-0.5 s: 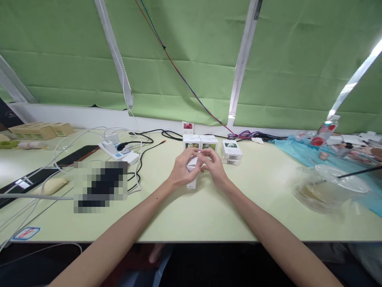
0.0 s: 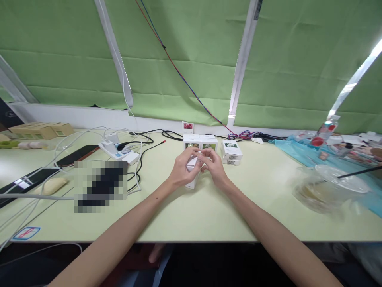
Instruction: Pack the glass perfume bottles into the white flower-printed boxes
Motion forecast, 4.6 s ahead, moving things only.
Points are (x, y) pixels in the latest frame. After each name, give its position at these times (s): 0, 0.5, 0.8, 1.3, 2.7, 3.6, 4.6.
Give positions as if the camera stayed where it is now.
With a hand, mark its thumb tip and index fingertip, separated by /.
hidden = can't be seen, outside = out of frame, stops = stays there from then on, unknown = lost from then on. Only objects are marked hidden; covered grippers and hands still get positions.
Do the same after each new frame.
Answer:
white flower-printed box: (192, 171) (193, 172) (194, 171) (195, 171) (197, 166) stops
left hand: (201, 162)/(201, 159) (196, 159)/(201, 157) (199, 160)/(202, 156) (197, 159)/(203, 156) (192, 152)/(198, 156) stops
right hand: (199, 156)/(202, 154) (199, 154)/(202, 154) (202, 151)/(204, 156) (205, 151)/(207, 157) (206, 151)/(209, 156) stops

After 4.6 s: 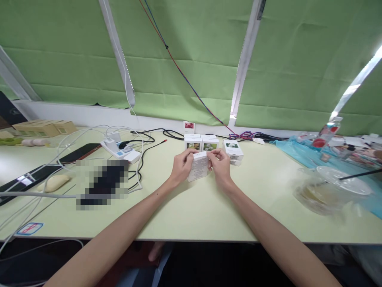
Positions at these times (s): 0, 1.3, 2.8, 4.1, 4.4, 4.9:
left hand: (193, 154)/(199, 155) (193, 154)/(199, 155) (194, 154)/(199, 155) (196, 158)/(206, 156) (202, 163)/(208, 157) (205, 168)/(210, 157)

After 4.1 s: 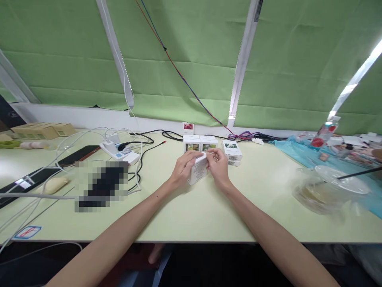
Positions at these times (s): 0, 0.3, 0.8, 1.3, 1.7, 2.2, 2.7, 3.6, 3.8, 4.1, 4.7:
white flower-printed box: (198, 168) (199, 170) (201, 170) (204, 170) (205, 167) (206, 163) (209, 158) (208, 156) stops
left hand: (195, 159)/(205, 157) (201, 164)/(207, 157) (204, 169)/(209, 158) (207, 173)/(211, 156) (207, 169)/(208, 153) (204, 173)/(206, 148) (206, 174)/(212, 155) (207, 173)/(214, 158) (206, 173)/(214, 159) (206, 174)/(214, 162) (206, 173)/(213, 166)
right hand: (207, 153)/(209, 153) (208, 151)/(209, 152) (211, 149)/(206, 152) (214, 148)/(208, 152) (206, 151)/(207, 151) (202, 159)/(207, 149) (211, 155)/(209, 148) (213, 165)/(206, 147) (214, 164)/(206, 146) stops

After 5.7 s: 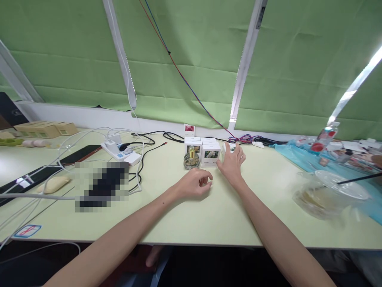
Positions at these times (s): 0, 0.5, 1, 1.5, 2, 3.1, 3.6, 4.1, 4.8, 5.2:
white flower-printed box: (233, 150) (233, 150) (233, 150) (233, 150) (233, 150) (198, 146) (203, 150) (209, 162) (212, 161) (213, 161)
left hand: (209, 185)/(212, 185) (210, 191)/(212, 191) (210, 191)/(212, 192) (210, 191)/(212, 193) (211, 190)/(212, 192) (195, 150)/(193, 151) (202, 158)/(198, 151) (198, 154)/(199, 155) (195, 157)/(191, 153) (196, 162)/(191, 158)
right hand: (220, 159)/(226, 143) (224, 157)/(231, 149) (222, 158)/(230, 149) (221, 158)/(231, 149) (227, 156)/(233, 147) (199, 162)/(204, 148) (200, 163)/(209, 140) (201, 160)/(216, 138) (206, 156)/(218, 138) (207, 156)/(219, 139)

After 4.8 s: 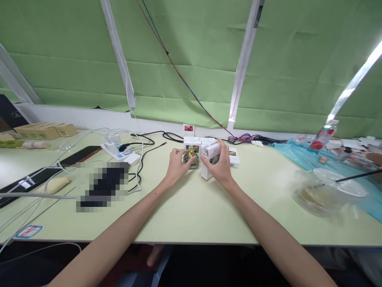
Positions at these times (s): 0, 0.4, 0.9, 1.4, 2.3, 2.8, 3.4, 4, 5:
white flower-printed box: (210, 160) (211, 160) (212, 161) (211, 162) (210, 163) (206, 164) (201, 168) (201, 170) (203, 172)
glass perfume bottle with gold cap: (191, 159) (191, 160) (193, 162) (196, 164) (198, 166) hidden hidden hidden hidden
left hand: (194, 157)/(190, 152) (195, 162)/(190, 158) (196, 164)/(189, 164) (200, 165)/(198, 161) (200, 171)/(204, 161) (195, 154)/(197, 153) (191, 154)/(196, 155) (190, 152)/(188, 161) (196, 160)/(197, 161)
right hand: (204, 156)/(217, 138) (206, 155)/(218, 138) (207, 155)/(218, 138) (205, 155)/(217, 139) (204, 156)/(215, 141) (199, 158)/(210, 142) (192, 165)/(201, 147) (193, 167)/(203, 151) (194, 168)/(202, 156)

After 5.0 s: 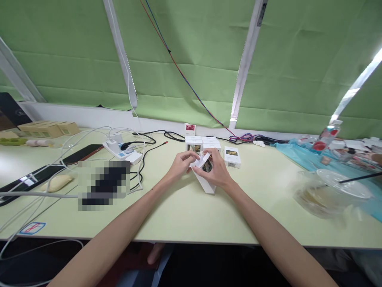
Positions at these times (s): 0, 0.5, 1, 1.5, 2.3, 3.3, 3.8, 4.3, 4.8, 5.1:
white flower-printed box: (204, 171) (205, 173) (205, 173) (205, 173) (204, 174) (203, 180) stops
left hand: (197, 159)/(199, 160) (203, 165)/(197, 164) (202, 166)/(197, 166) (202, 163)/(195, 166) (196, 156)/(193, 158) (191, 162)/(194, 146) (193, 161)/(193, 148) (192, 161)/(193, 148) (193, 161)/(191, 150) (196, 160)/(191, 148)
right hand: (196, 167)/(203, 155) (195, 170)/(202, 158) (195, 170)/(201, 157) (194, 174)/(202, 156) (193, 179)/(198, 159) (189, 192)/(190, 170) (189, 190)/(191, 170) (188, 189)/(191, 169) (190, 191)/(192, 172) (191, 188)/(194, 169)

